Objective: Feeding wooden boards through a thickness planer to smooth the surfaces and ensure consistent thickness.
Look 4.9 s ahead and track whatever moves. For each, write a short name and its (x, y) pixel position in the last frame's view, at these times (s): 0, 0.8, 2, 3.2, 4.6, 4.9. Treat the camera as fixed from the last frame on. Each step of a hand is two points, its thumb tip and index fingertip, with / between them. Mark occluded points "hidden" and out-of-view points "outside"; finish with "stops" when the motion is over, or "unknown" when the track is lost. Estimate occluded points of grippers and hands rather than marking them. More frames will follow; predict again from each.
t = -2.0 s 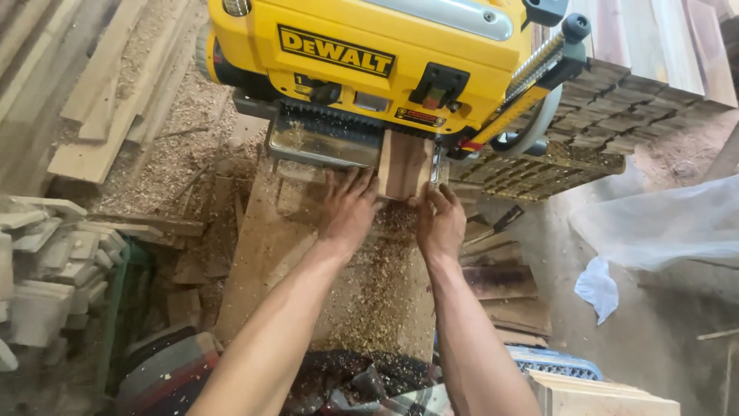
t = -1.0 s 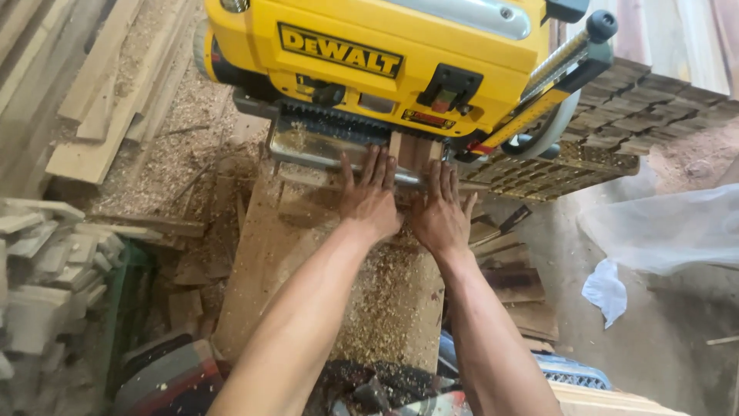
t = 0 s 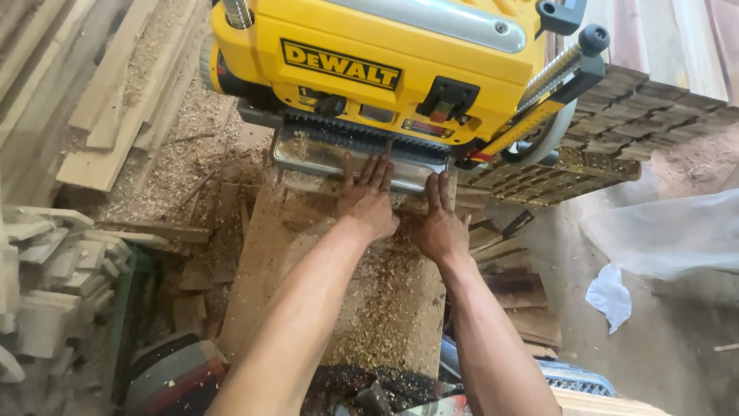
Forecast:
pale wooden board: (612, 406) (612, 406) (612, 406) (612, 406) outside outside
left hand: (394, 215)/(390, 166) (386, 192)/(385, 187) (346, 283)/(333, 230) (318, 271)/(313, 240) outside outside
right hand: (409, 223)/(433, 177) (414, 225)/(434, 177) (393, 273)/(409, 235) (319, 315)/(313, 287) outside outside

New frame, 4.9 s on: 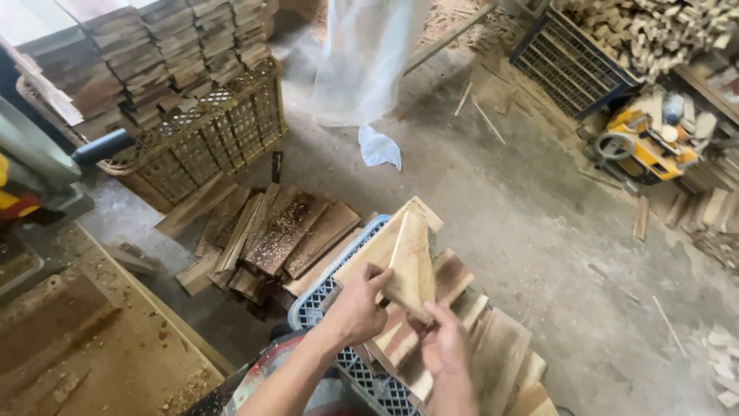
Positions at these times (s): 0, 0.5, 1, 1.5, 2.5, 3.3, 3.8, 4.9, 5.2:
pale wooden board: (410, 263) (453, 272) (411, 288) (219, 325) outside outside outside outside outside
left hand: (379, 308)/(391, 268) (436, 273)/(440, 269) (372, 305)/(369, 291) (268, 370)/(208, 315) outside/(42, 401) (38, 372)/(5, 353) outside (10, 338)/outside (17, 349)/outside
right hand: (424, 297)/(418, 291) (485, 264)/(463, 273) (384, 313)/(384, 293) (282, 330)/(279, 301) (73, 412)/(59, 373) (51, 350)/(41, 327) (34, 300)/(8, 286) (46, 327)/(17, 267) (55, 319)/(23, 267)

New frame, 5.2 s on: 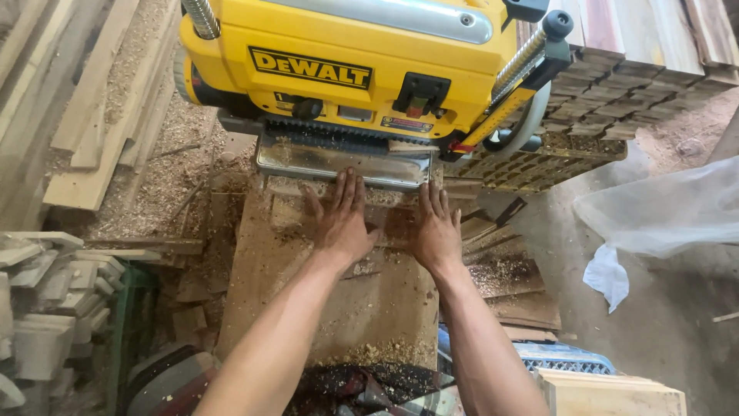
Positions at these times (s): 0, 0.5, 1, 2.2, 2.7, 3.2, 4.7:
left hand: (380, 231)/(359, 179) (376, 231)/(358, 179) (378, 231)/(360, 179) (379, 231)/(361, 179) (381, 230)/(361, 178) (370, 227)/(343, 204) outside
right hand: (407, 232)/(425, 185) (414, 228)/(424, 184) (414, 232)/(425, 184) (417, 230)/(424, 186) (419, 227)/(425, 206) (516, 366)/(530, 346) outside

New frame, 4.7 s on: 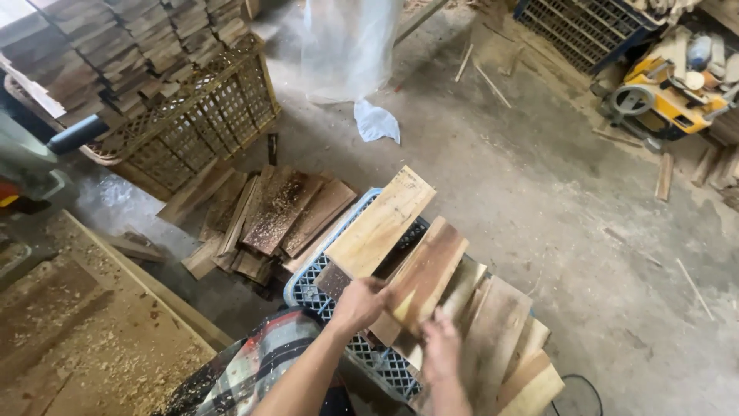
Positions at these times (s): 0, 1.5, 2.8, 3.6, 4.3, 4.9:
two-tone wooden board with dark marks: (425, 274) (319, 224) outside (80, 285) (53, 285) (73, 286)
left hand: (394, 288)/(392, 290) (277, 283)/(272, 266) outside outside outside/(1, 381) outside/(1, 389)
right hand: (422, 318)/(435, 304) (330, 284)/(328, 261) outside (77, 372)/(101, 339) outside outside

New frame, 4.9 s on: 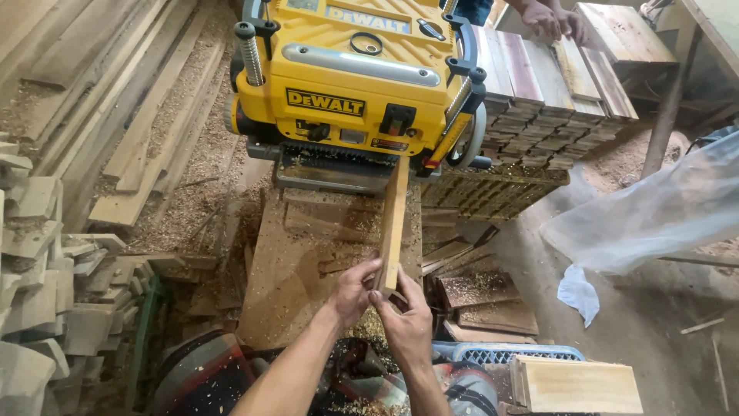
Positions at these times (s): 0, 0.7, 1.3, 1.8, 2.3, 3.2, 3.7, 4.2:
two-tone wooden board with dark marks: (395, 225) (373, 234) (475, 295) (480, 290) stops
pale yellow wooden board: (580, 385) (580, 385) (580, 385) (564, 381) (580, 382) (519, 307) (402, 238) (379, 230)
left hand: (378, 259)/(390, 259) (378, 261)/(385, 267) (475, 317)/(465, 292) (535, 393)/(533, 368) (565, 366)/(558, 353) (506, 351)/(500, 322) (374, 278)/(368, 258) (346, 265)/(340, 251)
right hand: (373, 296)/(396, 265) (404, 278)/(393, 276) (491, 358)/(496, 355) outside (592, 402)/outside (538, 368)/(529, 345) (411, 281)/(412, 265) (380, 269)/(395, 247)

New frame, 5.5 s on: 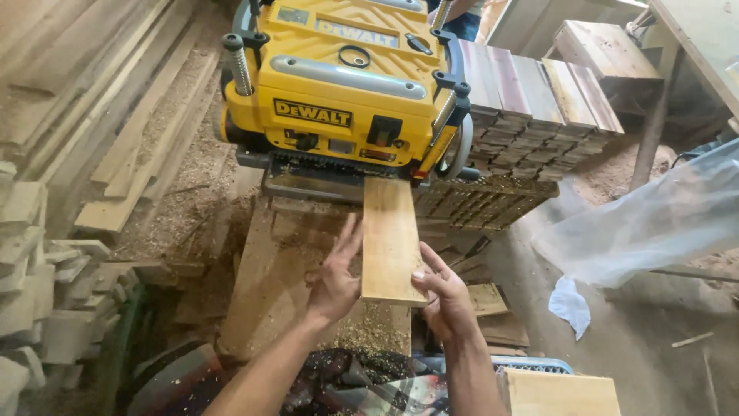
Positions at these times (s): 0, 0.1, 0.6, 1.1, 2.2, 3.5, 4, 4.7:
pale yellow wooden board: (391, 240) (387, 234) (379, 234) (374, 217) (380, 186) (381, 192) (380, 186) (379, 184)
left hand: (366, 271)/(362, 229) (360, 292)/(349, 236) (371, 297)/(356, 259) (367, 277)/(358, 244) (366, 221)/(349, 196) (383, 214)/(386, 203) (382, 207)/(386, 192) (368, 200)/(357, 195)
right hand: (414, 280)/(420, 246) (405, 279)/(414, 246) (378, 305)/(394, 261) (371, 280)/(381, 252) (388, 237)/(411, 212) (459, 142)/(455, 145) (440, 202)/(444, 194) (393, 201)/(400, 203)

